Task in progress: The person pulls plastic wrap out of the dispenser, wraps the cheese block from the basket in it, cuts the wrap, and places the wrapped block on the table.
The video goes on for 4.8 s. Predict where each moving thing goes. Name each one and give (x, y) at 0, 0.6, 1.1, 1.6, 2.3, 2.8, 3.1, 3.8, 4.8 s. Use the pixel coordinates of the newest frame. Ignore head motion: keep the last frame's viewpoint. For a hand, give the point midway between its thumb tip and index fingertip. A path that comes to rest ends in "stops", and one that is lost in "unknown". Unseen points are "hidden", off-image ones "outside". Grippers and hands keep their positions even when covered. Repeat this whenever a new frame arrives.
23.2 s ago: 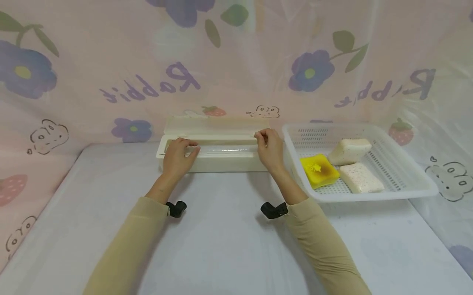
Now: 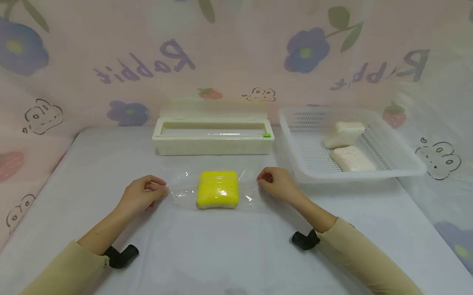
yellow cheese block: (218, 189) (218, 189) (218, 189) (218, 190) (218, 190) (219, 180) (219, 169) (217, 160) (219, 156)
clear plastic wrap sheet: (216, 184) (217, 185) (217, 185) (217, 185) (217, 185) (218, 177) (218, 167) (217, 158) (219, 153)
left hand: (167, 190) (164, 188) (186, 192) (201, 197) (205, 195) (205, 181) (204, 169) (203, 151) (201, 144)
right hand: (263, 183) (261, 178) (252, 186) (233, 200) (232, 195) (235, 179) (234, 165) (233, 150) (235, 147)

